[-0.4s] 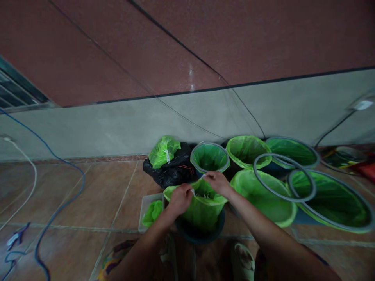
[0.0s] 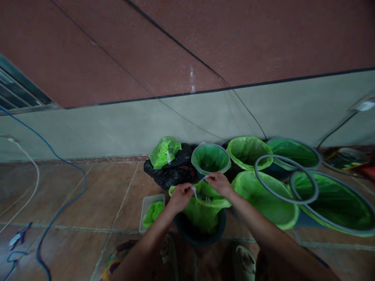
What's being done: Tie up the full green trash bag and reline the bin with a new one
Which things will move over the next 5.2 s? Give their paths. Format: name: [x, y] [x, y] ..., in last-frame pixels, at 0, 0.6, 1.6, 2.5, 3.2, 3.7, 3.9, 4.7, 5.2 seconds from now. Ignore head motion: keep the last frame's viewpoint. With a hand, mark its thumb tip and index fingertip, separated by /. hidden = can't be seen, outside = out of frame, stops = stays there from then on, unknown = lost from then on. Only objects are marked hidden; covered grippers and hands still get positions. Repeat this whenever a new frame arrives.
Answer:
green drawstring bag of paper trash: [201, 206] [200, 206] [199, 212] [200, 211] [200, 215] [198, 213] [200, 215] [197, 218] [196, 216]
left hand: [194, 189]/[196, 194] [187, 176]/[190, 185] [191, 190]/[193, 180] [190, 183]/[194, 187] [203, 192]/[207, 198] [195, 189]/[197, 193] [197, 196]/[201, 196] [194, 189]/[199, 185] [196, 185]/[199, 183]
right hand: [204, 177]/[205, 183] [207, 169]/[206, 172] [192, 184]/[196, 191] [208, 169]/[203, 173] [195, 171]/[192, 166] [201, 193]/[205, 201] [202, 187]/[200, 192] [194, 190]/[192, 193] [195, 185]/[196, 189]

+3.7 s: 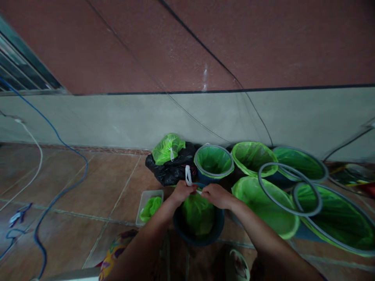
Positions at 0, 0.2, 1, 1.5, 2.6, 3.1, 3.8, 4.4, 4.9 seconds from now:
left hand: [196, 189]/[198, 193] [198, 195]/[202, 196] [196, 188]/[201, 185] [198, 185]/[201, 183] [195, 189]/[195, 192] [194, 184]/[193, 191] [205, 190]/[203, 194] [203, 191]/[201, 192] unknown
right hand: [202, 193]/[205, 202] [203, 187]/[201, 192] [196, 190]/[194, 193] [198, 185]/[198, 189] [207, 186]/[207, 189] [201, 183]/[204, 187] [204, 172]/[201, 181] [203, 193]/[202, 196] [204, 195]/[203, 197]

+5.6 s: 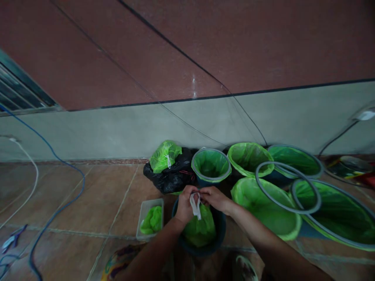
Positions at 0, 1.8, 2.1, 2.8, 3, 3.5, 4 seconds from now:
green drawstring bag of paper trash: [199, 226] [197, 225] [199, 218] [172, 154] [169, 150] [176, 150] [175, 155]
right hand: [200, 197]/[199, 201] [204, 204]/[195, 203] [202, 197]/[199, 180] [177, 139]/[175, 140] [171, 149]/[171, 143] [175, 150]/[184, 141] [173, 162]/[178, 153]

